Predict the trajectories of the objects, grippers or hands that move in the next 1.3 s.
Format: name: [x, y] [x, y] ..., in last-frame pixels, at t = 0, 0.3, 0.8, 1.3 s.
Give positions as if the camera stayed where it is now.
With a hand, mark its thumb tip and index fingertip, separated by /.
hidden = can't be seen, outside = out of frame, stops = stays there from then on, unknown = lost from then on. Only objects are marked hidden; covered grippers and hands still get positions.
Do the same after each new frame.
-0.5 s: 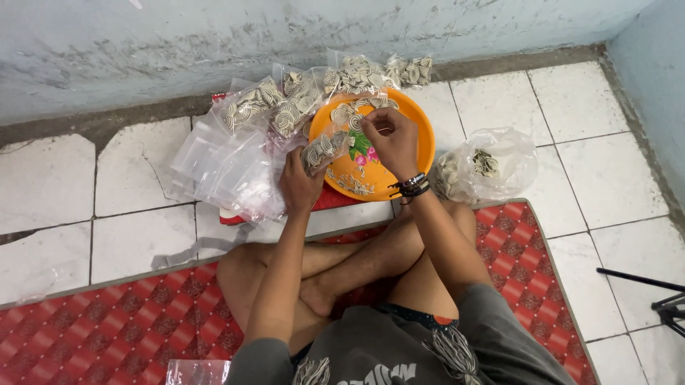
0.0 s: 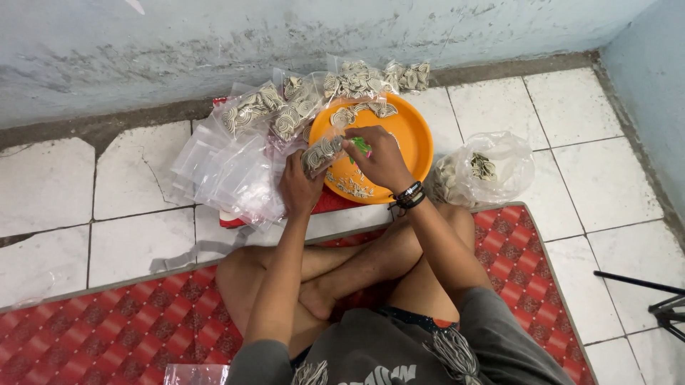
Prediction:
clear plastic bag of striped snacks: [322, 155] [320, 156] [332, 153] [371, 162]
left hand: [327, 165]/[305, 151] [326, 164]/[304, 150] [344, 175]/[306, 141] [300, 162]/[310, 159]
right hand: [347, 143]/[346, 133] [343, 150]/[345, 136] [355, 141]/[358, 146] [407, 140]/[401, 144]

